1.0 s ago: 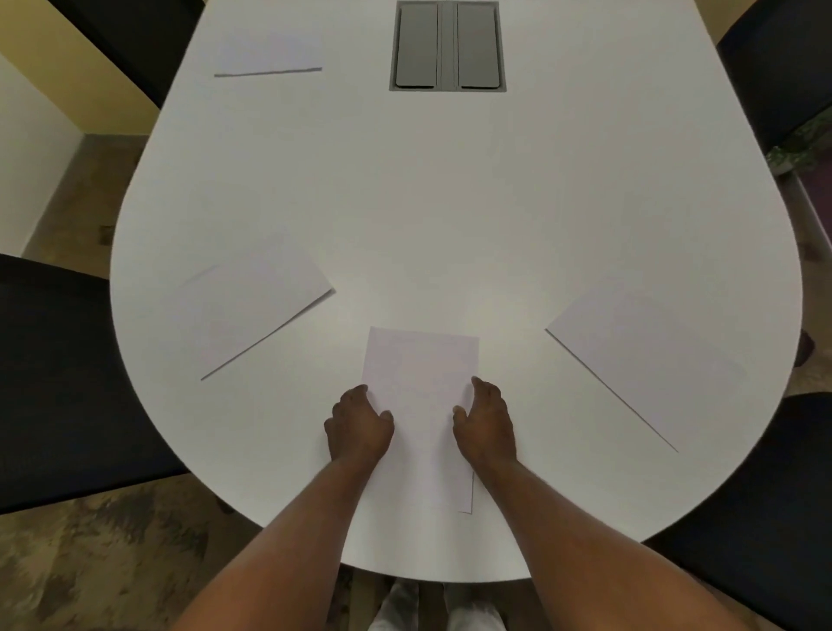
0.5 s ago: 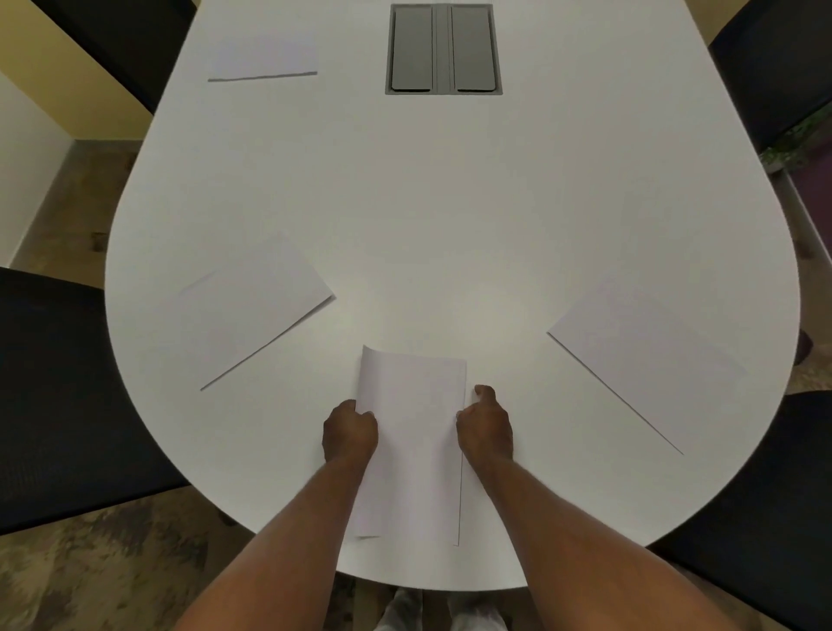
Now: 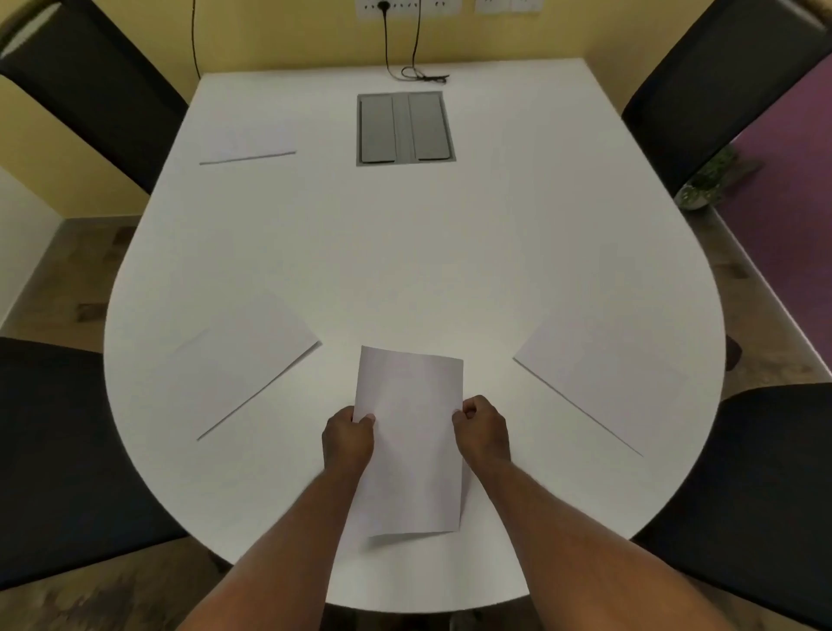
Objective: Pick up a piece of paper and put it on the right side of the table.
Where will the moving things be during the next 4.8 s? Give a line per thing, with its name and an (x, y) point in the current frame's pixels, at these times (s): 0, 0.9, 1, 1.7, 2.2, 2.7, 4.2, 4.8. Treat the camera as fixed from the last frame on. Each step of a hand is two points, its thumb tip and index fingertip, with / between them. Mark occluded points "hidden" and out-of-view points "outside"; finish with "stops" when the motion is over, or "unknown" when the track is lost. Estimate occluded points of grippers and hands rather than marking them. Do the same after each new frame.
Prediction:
white sheet of paper: (408, 440) (490, 386) (526, 381) outside outside outside outside (648, 37)
left hand: (366, 417)/(366, 419) (434, 343)/(433, 367) (464, 335)/(461, 360) (807, 341)/(781, 365) outside outside outside (651, 53)/(659, 61)
right hand: (461, 416)/(459, 419) (590, 347)/(586, 347) (632, 341)/(628, 340) outside outside outside outside (637, 7)/(626, 1)

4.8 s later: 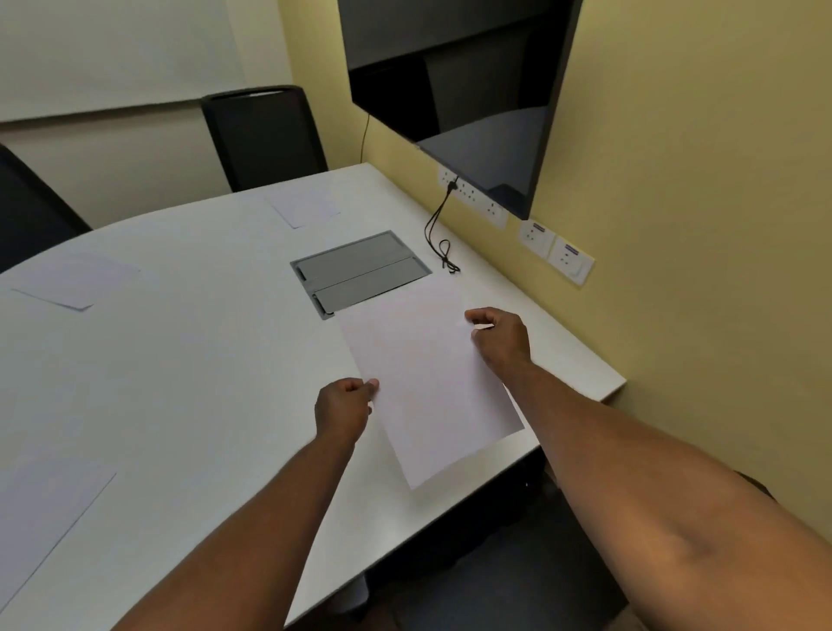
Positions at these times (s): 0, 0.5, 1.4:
white sheet of paper: (426, 372) (420, 399) (414, 416)
left hand: (374, 382)/(372, 400) (380, 398)/(377, 407) (381, 420)/(363, 410)
right hand: (479, 336)/(466, 318) (460, 371)/(449, 359) (450, 386)/(439, 376)

